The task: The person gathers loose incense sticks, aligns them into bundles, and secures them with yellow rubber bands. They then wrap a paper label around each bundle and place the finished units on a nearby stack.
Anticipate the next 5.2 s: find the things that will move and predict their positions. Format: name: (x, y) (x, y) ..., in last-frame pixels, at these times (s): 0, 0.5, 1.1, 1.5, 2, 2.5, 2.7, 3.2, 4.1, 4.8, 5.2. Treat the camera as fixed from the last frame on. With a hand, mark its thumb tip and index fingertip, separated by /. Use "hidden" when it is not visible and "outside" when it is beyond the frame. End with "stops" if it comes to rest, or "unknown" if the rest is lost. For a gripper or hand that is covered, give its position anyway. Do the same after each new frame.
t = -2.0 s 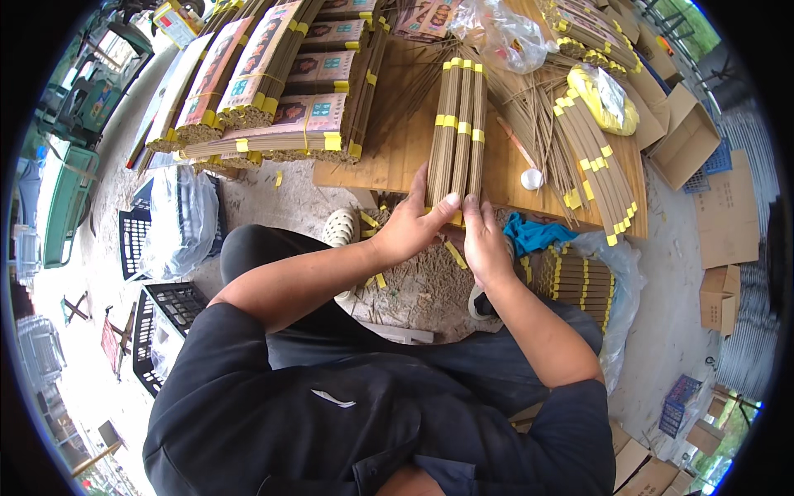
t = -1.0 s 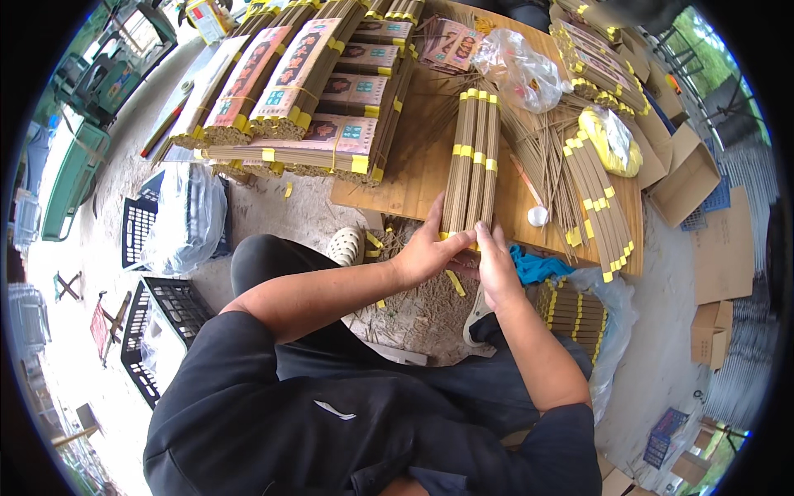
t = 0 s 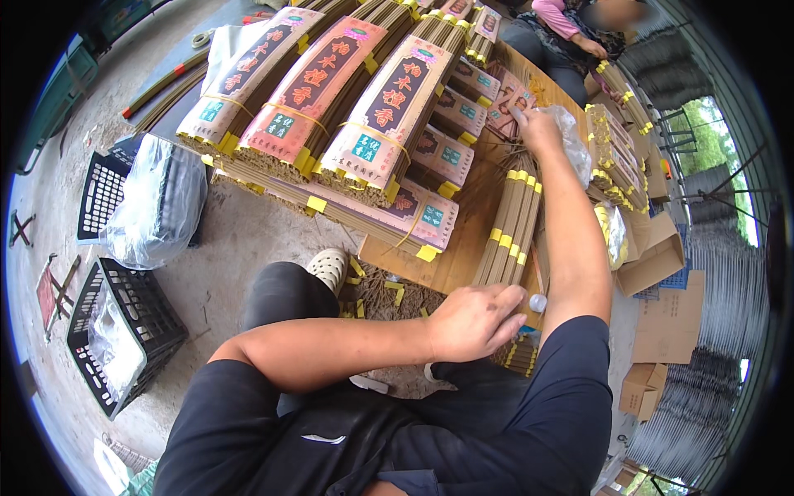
pink printed paper label: (510, 109) (579, 260) (522, 289) (548, 293) (516, 277) (510, 279) stops
left hand: (521, 321)/(522, 301) (528, 283)/(534, 270) (514, 278)/(520, 260) (541, 256)/(544, 263) (503, 283)/(479, 277) (497, 288)/(470, 280) (494, 286)/(466, 281) (495, 274)/(471, 265) (496, 264)/(486, 249) (508, 246)/(498, 235) (517, 253)/(509, 245)
right hand: (523, 117)/(527, 120) (615, 257)/(598, 261) (530, 273)/(544, 246) (540, 273)/(549, 261) (514, 276)/(510, 281) (507, 280)/(508, 284) (507, 280)/(508, 285) (511, 278)/(511, 285) (512, 278)/(511, 284) (535, 245)/(536, 249) (574, 179)/(573, 180)

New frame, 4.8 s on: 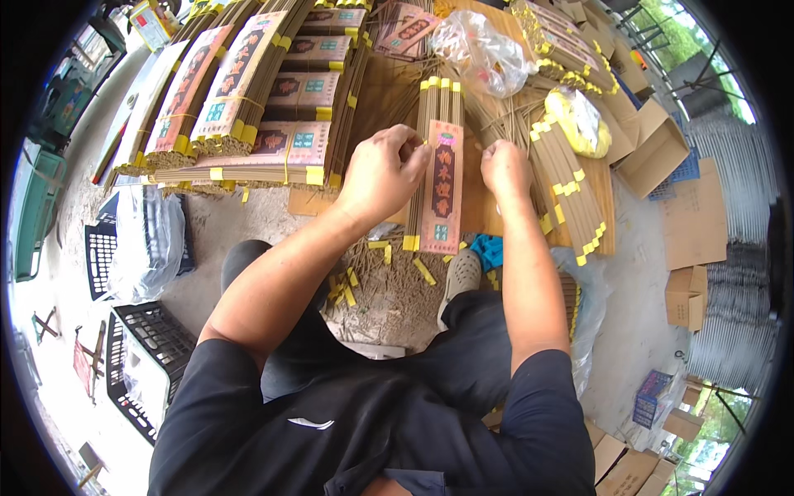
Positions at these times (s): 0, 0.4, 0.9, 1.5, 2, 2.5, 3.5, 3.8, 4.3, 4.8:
thin yellow rubber band: hidden hidden (513, 69) (546, 72) (462, 288) (437, 280) (440, 239) (442, 233) (444, 231) (440, 216)
left hand: (427, 150)/(416, 145) (435, 152)/(426, 149) (441, 147)/(433, 145) (439, 139)/(432, 128) (453, 294)/(451, 297) (404, 300)/(392, 301) (391, 250)/(385, 256) (394, 242)/(389, 248) (404, 239)/(400, 246) (408, 218)/(402, 217)
right hand: (489, 152)/(493, 156) (510, 75)/(512, 77) (511, 70)/(517, 70) (545, 66)/(543, 65) (468, 292)/(470, 292) (519, 268)/(484, 261) (507, 230)/(469, 233) (501, 224)/(462, 223) (490, 219)/(461, 221) (476, 211)/(456, 219)

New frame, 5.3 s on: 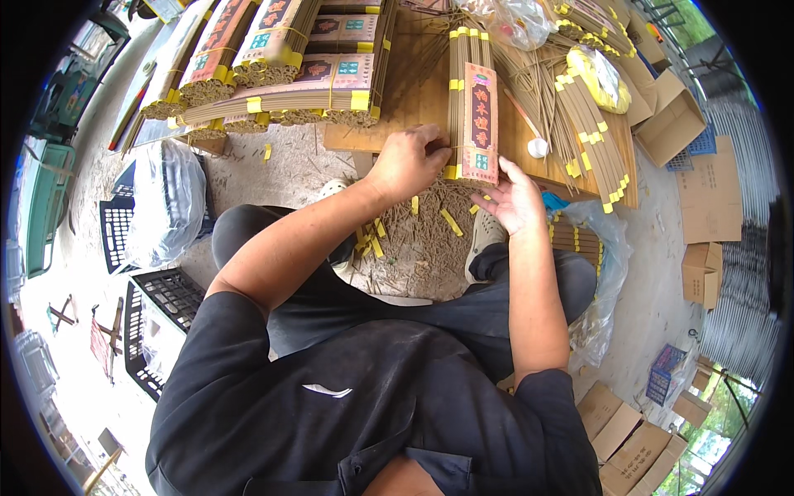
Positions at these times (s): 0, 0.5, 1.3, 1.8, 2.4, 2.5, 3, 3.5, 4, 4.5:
bundle of incense sticks with yellow bands: (471, 102) (471, 102) (468, 100) (487, 96) (505, 110) (518, 117) (540, 138) (542, 148) stops
pink printed paper label: (479, 122) (479, 122) (476, 123) (489, 126) (506, 160) (515, 169) (514, 196) stops
thin yellow rubber band: (474, 148) (474, 148) (473, 157) (478, 167) (491, 211) (493, 222) (480, 232) (476, 242) stops
left hand: (445, 152)/(440, 147) (455, 143)/(448, 139) (468, 113)/(438, 103) (489, 98)/(476, 97) (522, 141)/(525, 123) (529, 154)/(530, 125) (534, 197)/(537, 138) (535, 208)/(540, 144) (532, 209)/(537, 144) (532, 206)/(531, 139)
right hand: (503, 157)/(490, 160) (505, 123)/(507, 121) (479, 90)/(485, 113) (496, 90)/(485, 90) (602, 88)/(597, 84) (616, 68)/(612, 58) (598, 55)/(600, 53) (623, 77)/(614, 63) (623, 90)/(613, 67) (623, 87)/(621, 71)

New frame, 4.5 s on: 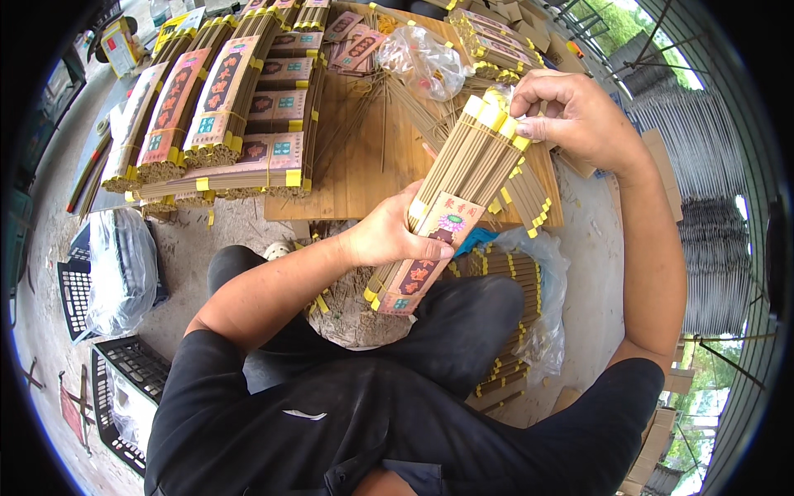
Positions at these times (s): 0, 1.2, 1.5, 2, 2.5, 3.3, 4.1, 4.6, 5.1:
bundle of incense sticks with yellow bands: (452, 206) (445, 206) (444, 212) (445, 228) (447, 240) (455, 240) (452, 242) (448, 236) (447, 226)
pink printed paper label: (431, 254) (424, 257) (423, 262) (422, 273) (420, 282) (419, 285) (421, 289) (423, 283) (425, 273)
thin yellow rubber band: (403, 289) (398, 288) (397, 293) (396, 302) (393, 307) (392, 312) (396, 318) (400, 318) (403, 308)
left hand: (450, 253)/(446, 192) (445, 257)/(442, 191) (444, 261)/(438, 198) (445, 273)/(442, 213) (439, 289)/(441, 222) (437, 292)/(445, 229) (442, 296)/(451, 230) (445, 281)/(450, 232) (445, 269)/(449, 220)
right hand: (522, 133)/(521, 118) (514, 155)/(518, 135) (511, 164)/(521, 145) (520, 186)/(526, 172) (524, 203)/(534, 181) (530, 182)/(528, 175) (516, 167)/(531, 172) (511, 149)/(511, 149) (506, 139)/(505, 135)

